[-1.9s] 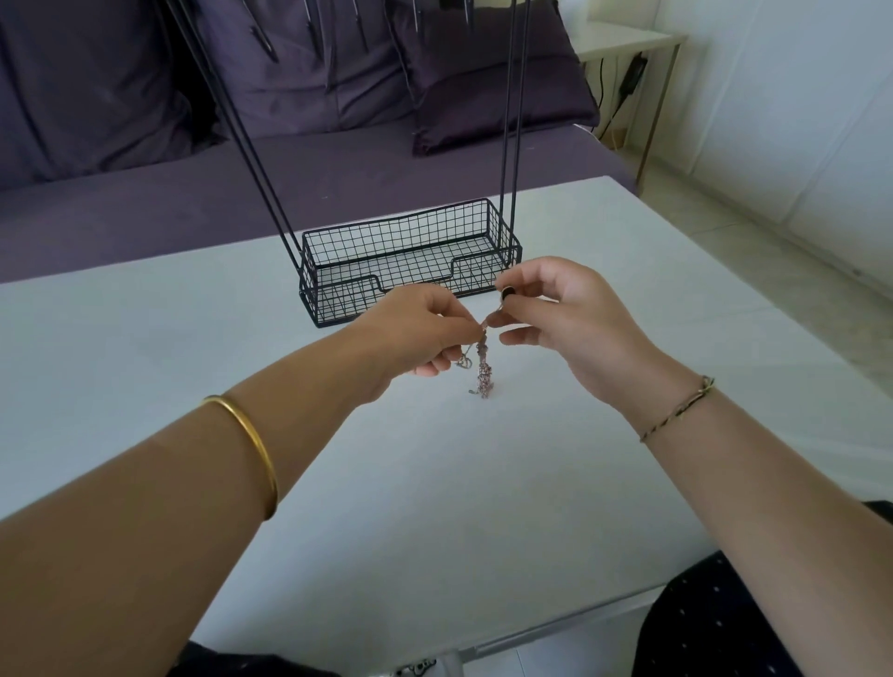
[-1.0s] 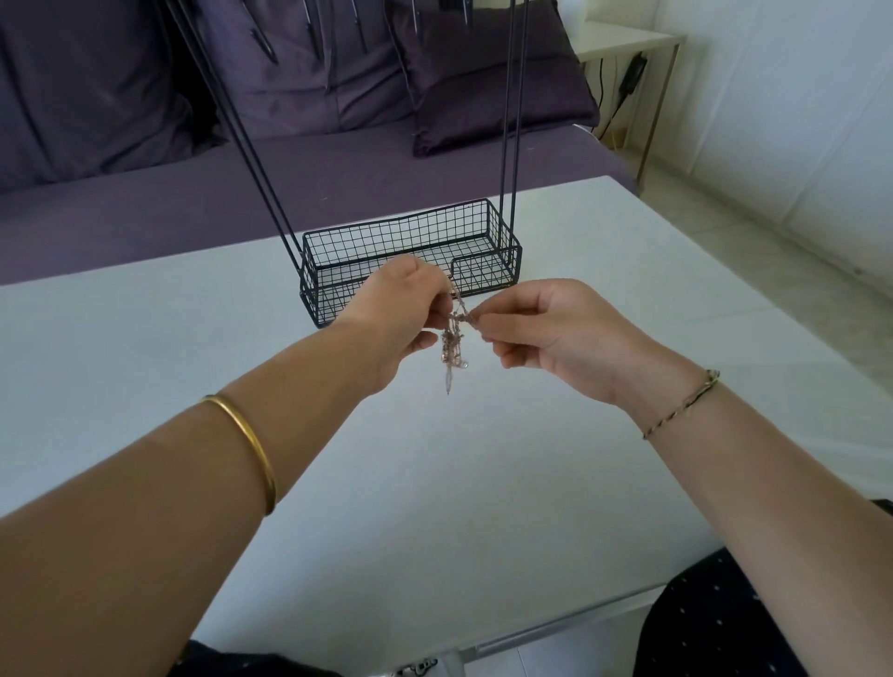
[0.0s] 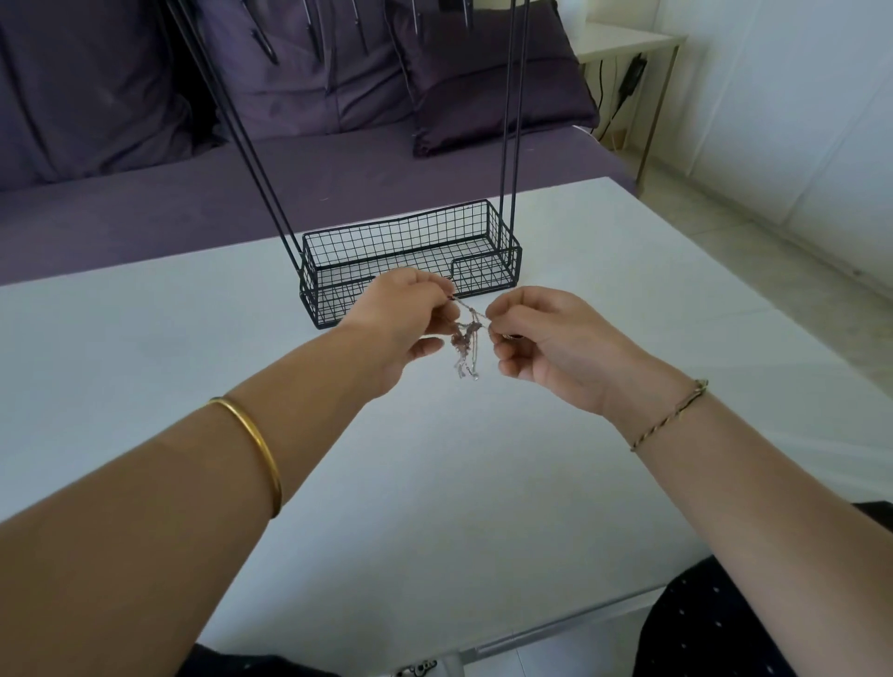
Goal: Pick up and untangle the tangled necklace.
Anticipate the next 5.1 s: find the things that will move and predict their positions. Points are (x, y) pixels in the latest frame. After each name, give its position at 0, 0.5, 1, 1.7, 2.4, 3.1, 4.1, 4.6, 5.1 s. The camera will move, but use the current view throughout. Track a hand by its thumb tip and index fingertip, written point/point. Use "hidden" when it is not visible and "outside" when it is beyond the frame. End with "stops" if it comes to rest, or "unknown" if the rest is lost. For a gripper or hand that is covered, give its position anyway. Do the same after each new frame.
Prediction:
tangled necklace with dark pendant: (466, 339) (464, 357) (466, 348) (470, 352) (466, 345) (449, 350) (449, 348) (440, 353) (437, 362)
left hand: (436, 303)/(458, 291) (485, 331)/(487, 333) (475, 305)/(479, 312) (477, 303)/(476, 310) (474, 334)/(471, 333) (455, 302)/(460, 303) (450, 309)/(468, 311) (445, 307)/(463, 307) (443, 308)/(459, 313)
right hand: (488, 326)/(488, 316) (506, 308)/(504, 296) (499, 318)/(497, 303) (474, 313)/(485, 321) (496, 303)/(496, 316) (480, 315)/(480, 320) (497, 295)/(510, 312) (482, 319)/(472, 326) (474, 331)/(463, 330)

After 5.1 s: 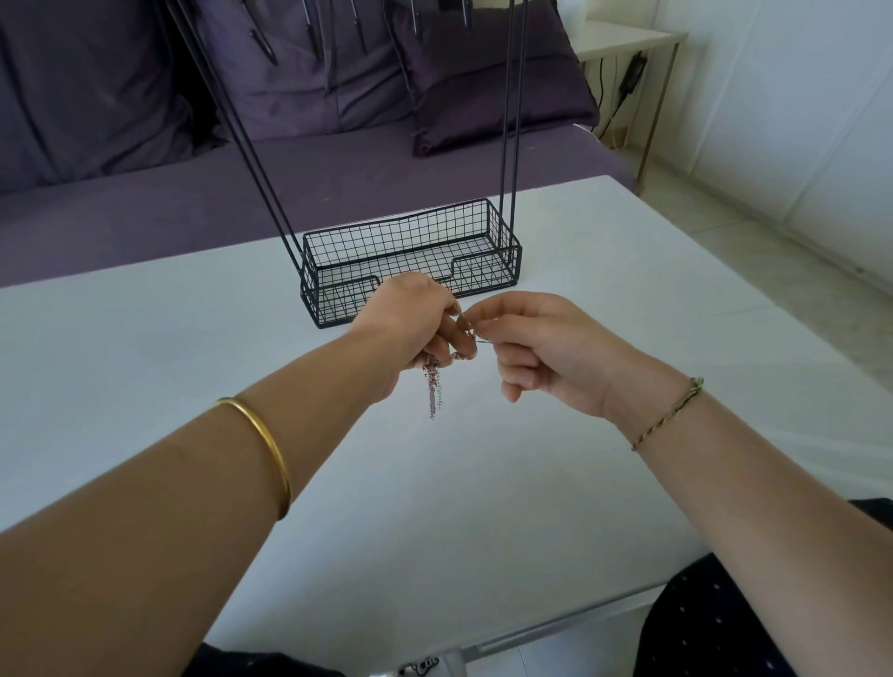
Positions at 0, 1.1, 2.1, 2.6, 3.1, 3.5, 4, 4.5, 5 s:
tangled necklace with dark pendant: (437, 362) (432, 367) (469, 352) (458, 338) (460, 348) (464, 350) (472, 346) (474, 347) (479, 337)
left hand: (443, 307)/(458, 312) (465, 247)/(461, 315) (458, 313)/(462, 310) (459, 316)/(455, 303) (443, 342)/(458, 320) (450, 326)/(465, 303) (448, 333)/(462, 307) (484, 332)/(474, 321) (454, 322)/(450, 315)
right hand: (474, 330)/(463, 329) (470, 331)/(459, 335) (514, 282)/(510, 285) (520, 296)/(511, 285) (530, 306)/(497, 299) (478, 335)/(469, 342) (481, 334)/(480, 340) (490, 322)/(481, 337) (504, 322)/(498, 330)

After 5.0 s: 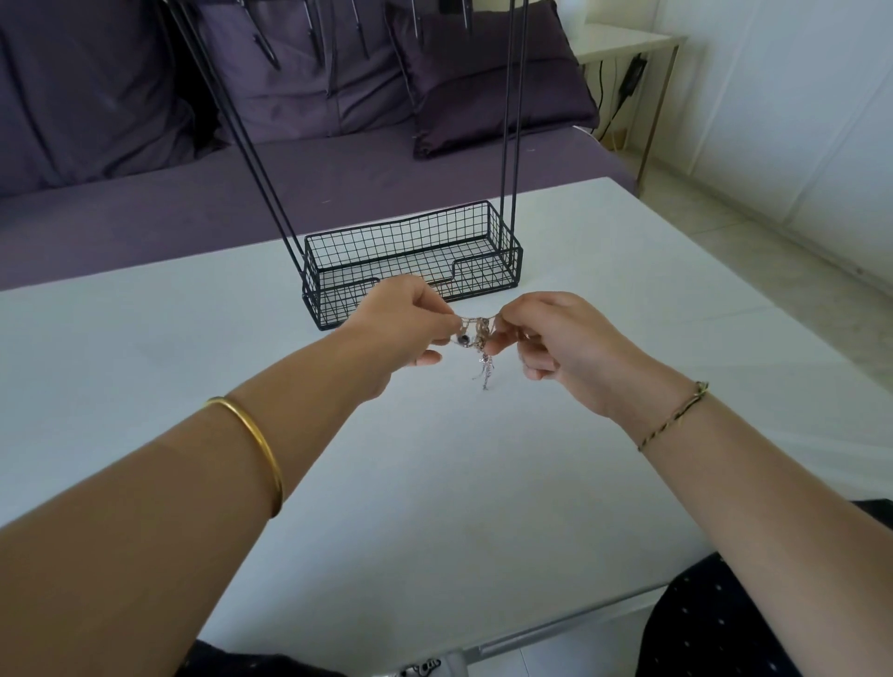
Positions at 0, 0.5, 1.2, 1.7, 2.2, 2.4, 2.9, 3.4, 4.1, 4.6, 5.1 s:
tangled necklace with dark pendant: (480, 339) (481, 356) (455, 341) (459, 347) (483, 343) (490, 349) (495, 374) (486, 347) (496, 343) (509, 341) (503, 351)
left hand: (456, 324)/(451, 317) (478, 340)/(475, 331) (420, 327)/(442, 317) (418, 317)/(447, 318) (449, 322)/(465, 316) (454, 337)/(471, 328) (496, 366)/(498, 346) (471, 334)/(475, 321) (478, 333)/(480, 327) (499, 340)/(500, 329) (495, 329)/(493, 325)
right hand: (506, 323)/(499, 332) (502, 317)/(496, 333) (552, 288)/(553, 302) (506, 351)/(506, 347) (495, 346)/(494, 355) (503, 332)/(503, 334) (513, 329)/(509, 333) (508, 346)/(509, 347) (500, 346)/(508, 345) (515, 331)/(512, 334) (509, 331)/(505, 325)

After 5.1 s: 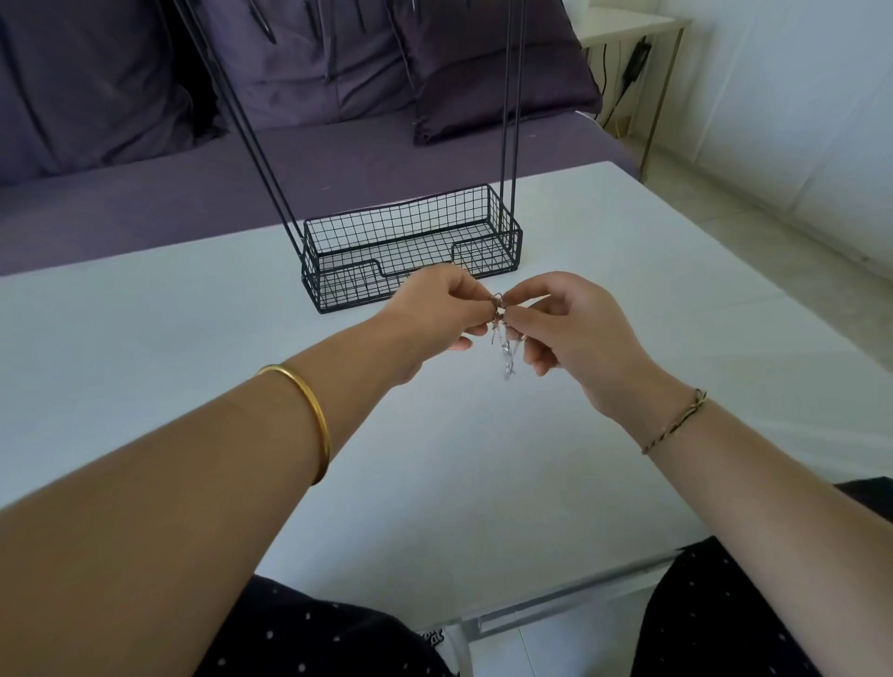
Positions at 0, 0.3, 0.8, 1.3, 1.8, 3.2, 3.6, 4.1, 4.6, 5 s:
tangled necklace with dark pendant: (502, 331) (499, 341) (502, 342) (513, 343) (505, 341) (498, 340) (502, 341) (486, 329) (466, 340) (464, 352)
left hand: (494, 309)/(492, 304) (498, 311)/(496, 299) (496, 322)/(503, 303) (489, 327)/(505, 314) (501, 317)/(499, 319) (475, 295)/(488, 306) (500, 317)/(509, 320) (481, 297)/(489, 303) (498, 311)/(497, 313) (496, 316)/(503, 320)
right hand: (508, 311)/(504, 305) (505, 307)/(503, 310) (520, 306)/(519, 307) (527, 302)/(524, 299) (533, 306)/(531, 303) (506, 328)/(508, 337) (529, 302)/(530, 301) (512, 315)/(520, 316) (517, 322)/(516, 308) (504, 309)/(507, 325)

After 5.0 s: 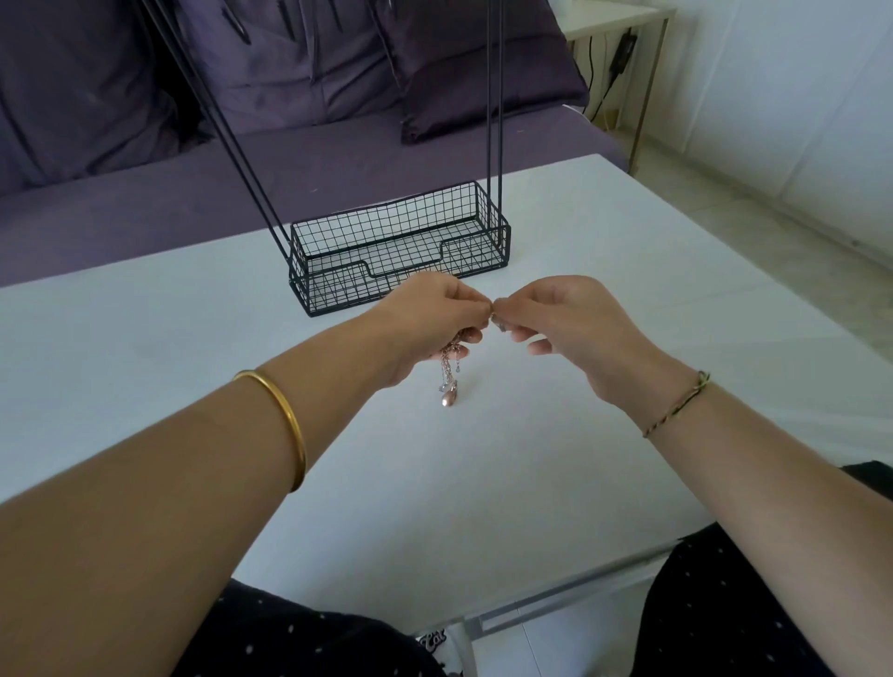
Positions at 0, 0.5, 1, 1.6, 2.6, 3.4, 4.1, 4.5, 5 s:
tangled necklace with dark pendant: (453, 350) (453, 345) (464, 343) (461, 344) (471, 348) stops
left hand: (485, 313)/(491, 317) (479, 307)/(484, 300) (486, 311)/(490, 306) (488, 313)/(490, 301) (488, 313)/(500, 326) (489, 300)/(495, 307) (486, 305)/(488, 303) (494, 307)/(493, 312) (486, 303)/(491, 311)
right hand: (492, 306)/(496, 321) (512, 311)/(511, 317) (505, 305)/(500, 310) (499, 307)/(499, 309) (509, 303)/(509, 300) (506, 306)/(500, 305) (507, 304)/(510, 309) (508, 294)/(505, 301) (506, 300)/(500, 303)

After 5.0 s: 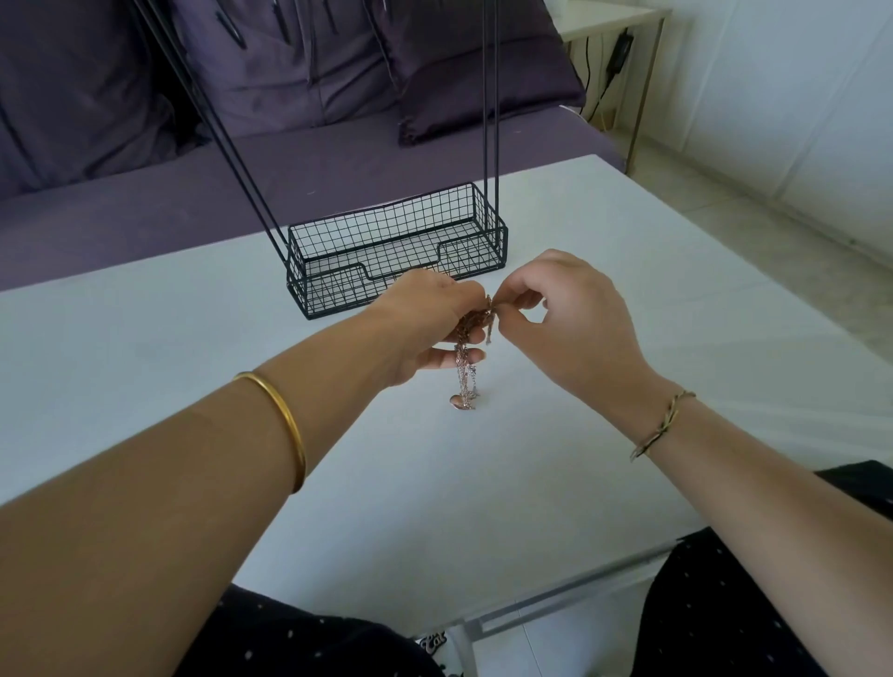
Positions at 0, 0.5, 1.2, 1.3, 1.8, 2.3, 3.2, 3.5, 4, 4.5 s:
tangled necklace with dark pendant: (466, 346) (470, 346) (492, 352) (489, 349) (480, 346) (489, 350) (481, 349) (494, 350) (488, 351) (498, 349)
left hand: (483, 304)/(488, 313) (497, 305)/(496, 314) (492, 304)/(488, 295) (495, 304)/(490, 293) (481, 297)/(473, 291) (489, 300)/(478, 292) (497, 298)/(502, 298) (492, 292)/(498, 295) (495, 302)/(488, 295) (506, 310)/(504, 297)

